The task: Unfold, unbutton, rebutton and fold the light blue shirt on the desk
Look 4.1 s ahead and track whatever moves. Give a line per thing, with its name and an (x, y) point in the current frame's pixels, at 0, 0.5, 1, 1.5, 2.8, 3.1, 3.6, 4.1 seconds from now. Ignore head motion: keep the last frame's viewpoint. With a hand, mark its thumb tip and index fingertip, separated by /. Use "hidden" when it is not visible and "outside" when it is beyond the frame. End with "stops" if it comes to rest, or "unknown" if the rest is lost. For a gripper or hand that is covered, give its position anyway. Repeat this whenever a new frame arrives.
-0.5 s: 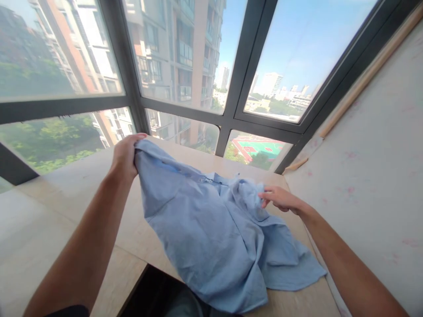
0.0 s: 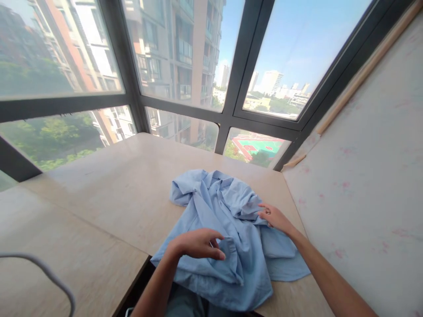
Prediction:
light blue shirt: (221, 229) (218, 233) (219, 229) (217, 232) (211, 219) (213, 219) (211, 223) (209, 222)
right hand: (258, 213)/(256, 207) (222, 238)/(229, 211) (229, 230)/(224, 229) (230, 230)/(226, 230) (262, 227)/(261, 232) (262, 223)/(255, 217) (275, 245)/(262, 242) (275, 224)/(277, 217)

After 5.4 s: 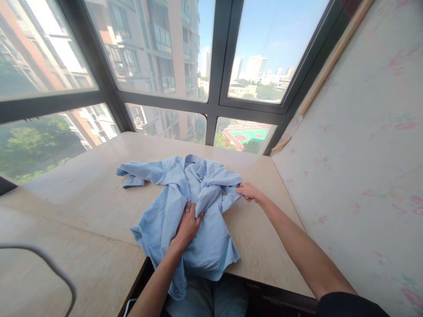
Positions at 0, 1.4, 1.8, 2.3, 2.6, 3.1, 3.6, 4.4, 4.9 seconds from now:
light blue shirt: (195, 211) (194, 212) (192, 215) (199, 215) (201, 217) (201, 218) (199, 218) (199, 223) (198, 222)
left hand: (201, 213)/(196, 202) (156, 212)/(156, 215) (149, 221)/(148, 222) (145, 234)/(141, 241) (150, 244)/(142, 238) (129, 264)/(131, 258) (129, 253)/(134, 248) (168, 204)/(161, 199) (157, 192)/(158, 192)
right hand: (237, 191)/(240, 189) (224, 194)/(226, 195) (215, 217)/(220, 214) (245, 198)/(241, 202) (248, 231)/(240, 222) (251, 227)/(249, 221) (226, 223)/(219, 216) (240, 209)/(240, 202) (242, 211)/(243, 203)

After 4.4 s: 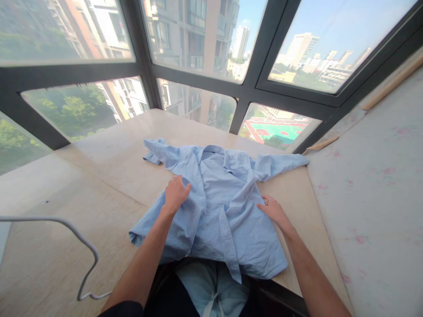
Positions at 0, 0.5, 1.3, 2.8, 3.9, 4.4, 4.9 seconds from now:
light blue shirt: (215, 207) (213, 206) (215, 201) (215, 199) (217, 194) (216, 192) (212, 194)
left hand: (189, 184)/(183, 177) (179, 170)/(180, 171) (150, 158)/(154, 154) (118, 123)/(112, 119) (202, 143)/(200, 145) (199, 142)/(200, 142) (187, 163)/(188, 160)
right hand: (259, 204)/(260, 198) (262, 207)/(263, 199) (242, 174)/(240, 170) (243, 176)/(241, 172) (239, 153)/(239, 156) (225, 156)/(226, 153) (235, 169)/(232, 166)

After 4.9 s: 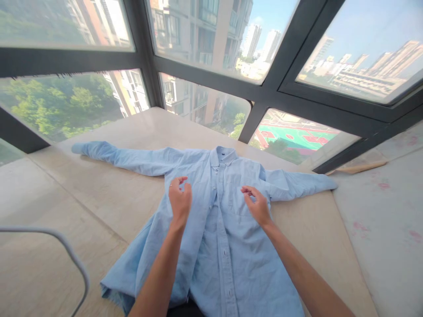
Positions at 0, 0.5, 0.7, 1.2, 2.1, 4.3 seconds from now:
light blue shirt: (215, 225) (215, 229) (216, 231) (214, 238) (215, 235) (215, 239)
left hand: (186, 184)/(187, 177) (143, 235)/(150, 225) (157, 237)/(156, 230) (149, 236)/(153, 237) (145, 237)/(143, 234) (166, 196)/(157, 199)
right hand: (246, 194)/(242, 188) (280, 236)/(280, 228) (277, 241)/(276, 230) (199, 215)/(206, 212) (216, 230)/(215, 229) outside/(216, 308)

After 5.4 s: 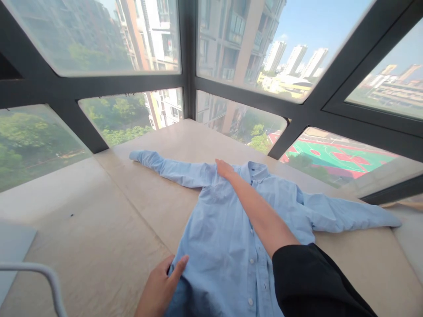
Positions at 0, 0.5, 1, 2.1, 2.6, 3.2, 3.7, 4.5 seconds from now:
light blue shirt: (241, 238) (242, 235) (242, 233) (246, 247) (250, 250) (251, 251) (249, 241) (248, 241)
right hand: (220, 167)/(215, 162) (225, 159)/(224, 158) (225, 163)/(228, 154) (245, 277)/(226, 269) (257, 268)/(253, 271) (245, 245)/(230, 235) (239, 237)/(237, 221) (254, 206)/(257, 207)

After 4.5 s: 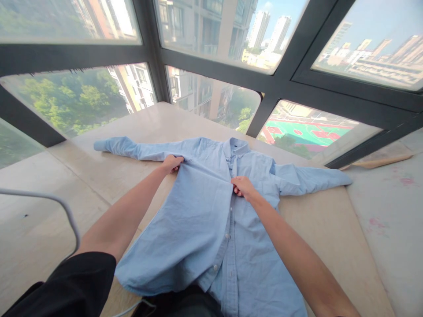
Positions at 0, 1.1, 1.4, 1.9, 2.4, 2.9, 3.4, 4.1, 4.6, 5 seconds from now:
left hand: (184, 163)/(180, 162) (182, 161)/(182, 162) (181, 160)/(181, 161) (180, 169)/(178, 173) (169, 208)/(158, 204) (193, 194)/(192, 192) (233, 229)/(228, 220) (231, 229)/(225, 218) (232, 229)/(227, 221) (236, 219)/(229, 218)
right hand: (230, 183)/(232, 183) (225, 166)/(228, 167) (232, 168)/(235, 169) (223, 185)/(229, 189) (228, 198)/(236, 205) (243, 244)/(241, 243) (285, 216)/(278, 207) (302, 175)/(295, 176) (292, 194)/(290, 185) (279, 192)/(278, 194)

